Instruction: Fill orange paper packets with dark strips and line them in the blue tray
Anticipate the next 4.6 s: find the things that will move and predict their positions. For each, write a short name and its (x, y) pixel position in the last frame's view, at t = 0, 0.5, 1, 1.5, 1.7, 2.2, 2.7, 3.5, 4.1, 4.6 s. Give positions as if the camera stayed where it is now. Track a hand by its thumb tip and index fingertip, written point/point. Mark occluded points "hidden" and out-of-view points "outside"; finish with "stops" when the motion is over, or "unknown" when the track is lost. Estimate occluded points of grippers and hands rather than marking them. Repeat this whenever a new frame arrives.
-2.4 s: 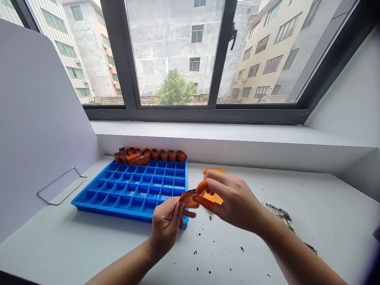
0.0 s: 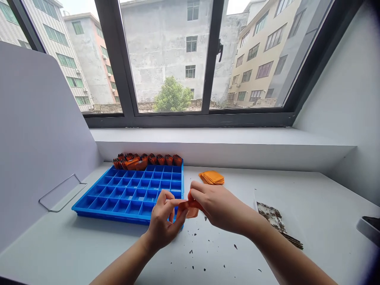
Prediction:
orange paper packet: (189, 208) (187, 210) (137, 164) (139, 165) (140, 164) (138, 164) (138, 166) hidden hidden hidden
orange paper packet: hidden hidden (205, 200) (205, 200) (205, 200) (205, 200) (205, 200) (205, 200) (210, 200) (213, 207)
left hand: (185, 209)/(187, 205) (180, 203)/(183, 205) (141, 163)/(142, 164) (140, 165)/(140, 166) (140, 165)/(140, 167) (139, 165)/(137, 161) (139, 167)/(139, 166) (165, 167)/(164, 168) (199, 203)/(203, 208) (206, 208)/(209, 211)
right hand: (207, 203)/(198, 207) (197, 202)/(191, 202) (215, 208)/(212, 191) (212, 215)/(209, 196) (210, 218)/(205, 200) (210, 216)/(205, 200) (213, 211)/(210, 205) (225, 203)/(215, 200) (222, 200)/(218, 190) (216, 213)/(213, 211)

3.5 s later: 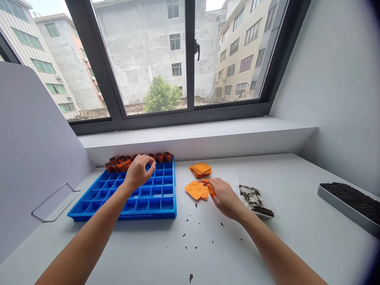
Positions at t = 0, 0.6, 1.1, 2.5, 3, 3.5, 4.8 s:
orange paper packet: (195, 189) (199, 190) (199, 194) (205, 209) (205, 207) (206, 209) (198, 194)
left hand: (155, 165)/(154, 166) (189, 194)/(193, 198) (193, 196)/(195, 198) (204, 218)/(201, 217) (203, 213)/(200, 216) (204, 214)/(202, 216) (196, 198)/(195, 196)
right hand: (211, 190)/(203, 189) (208, 188)/(205, 180) (201, 198)/(199, 197) (199, 218)/(211, 209) (260, 205)/(262, 205) unknown

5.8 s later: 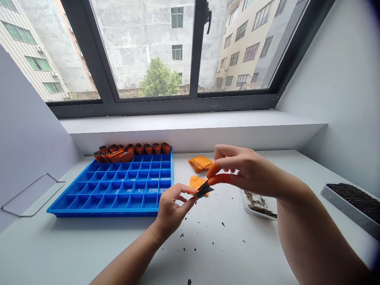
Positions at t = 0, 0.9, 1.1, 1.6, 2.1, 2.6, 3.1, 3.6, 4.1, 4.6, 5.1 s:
orange paper packet: (202, 192) (201, 193) (198, 194) (195, 189) (185, 191) (180, 188) (180, 190) (179, 192) (187, 189) (187, 189) (190, 186)
dark strip: (204, 188) (203, 191) (201, 191) (195, 180) (184, 182) (182, 178) (182, 183) (180, 190) hidden hidden hidden
left hand: (197, 197)/(197, 193) (198, 197)/(198, 196) (198, 197)/(197, 198) (192, 194)/(190, 192) (195, 195)/(187, 190) (192, 192)/(185, 186) (190, 192)/(183, 189) (188, 192)/(186, 189) (185, 191)/(190, 187) (186, 194)/(192, 187) (186, 197)/(193, 183)
right hand: (211, 178)/(211, 180) (211, 184)/(212, 184) (204, 187)/(207, 186) (200, 179)/(202, 178) (191, 181)/(192, 183) (193, 181)/(190, 178) (190, 185)/(191, 183) (191, 187)/(189, 191) (189, 185)/(196, 189) (189, 183)/(192, 178) (196, 182)/(199, 187)

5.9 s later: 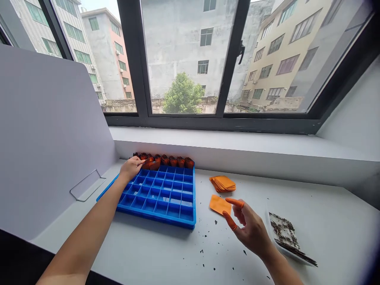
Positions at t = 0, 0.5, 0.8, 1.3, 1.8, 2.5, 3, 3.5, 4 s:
left hand: (145, 162)/(148, 163) (148, 162)/(150, 162) (147, 161)/(149, 161) (150, 163)/(149, 166) (148, 164)/(149, 166) (145, 163)/(144, 159) (146, 164)/(148, 162) (202, 193)/(204, 186) (220, 207)/(218, 210)
right hand: (227, 213)/(227, 201) (226, 214)/(225, 207) (223, 218)/(221, 215) (223, 220)/(221, 219) (222, 219)/(221, 220) (223, 218)/(222, 220) (250, 210)/(233, 201) (267, 208)/(273, 192) (259, 205)/(264, 190)

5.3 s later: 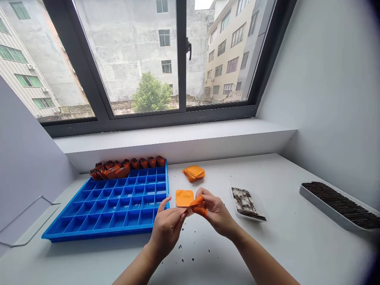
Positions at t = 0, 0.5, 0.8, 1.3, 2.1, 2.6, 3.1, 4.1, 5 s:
orange paper packet: (195, 204) (197, 214) (197, 214) (191, 214) (183, 205) (183, 203) (178, 199) stops
dark strip: hidden hidden hidden hidden (244, 201) (178, 192) stops
left hand: (183, 214)/(192, 215) (191, 222)/(196, 214) (190, 221)/(198, 216) (186, 216)/(192, 216) (179, 206)/(185, 207) (180, 207)/(182, 205) (174, 204)/(175, 198) (174, 204)/(175, 201) (173, 205)/(174, 204)
right hand: (193, 208)/(191, 209) (188, 225)/(203, 218) (188, 229)/(201, 218) (242, 208)/(244, 206) (247, 199)/(251, 201) (183, 184)/(183, 184) (178, 183)/(178, 183) (179, 182)/(179, 183) (180, 186)/(179, 185)

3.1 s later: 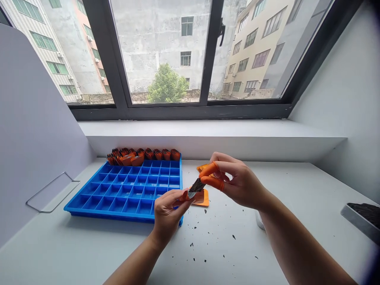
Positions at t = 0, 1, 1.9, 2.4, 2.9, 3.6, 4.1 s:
orange paper packet: (197, 196) (197, 197) (195, 195) (191, 197) (188, 196) (187, 193) (194, 197)
dark strip: (197, 186) (198, 187) (198, 188) (191, 190) (189, 190) (193, 192) (196, 194)
left hand: (192, 200)/(194, 194) (194, 201)/(194, 197) (191, 201)/(192, 200) (191, 201)/(192, 199) (190, 201)/(191, 197) (188, 198)/(189, 196) (192, 201)/(193, 203)
right hand: (203, 178)/(202, 179) (205, 178)/(205, 179) (205, 182)/(203, 182) (197, 188)/(198, 187) (197, 194)/(196, 192) (192, 195)/(190, 193) (200, 195)/(197, 188)

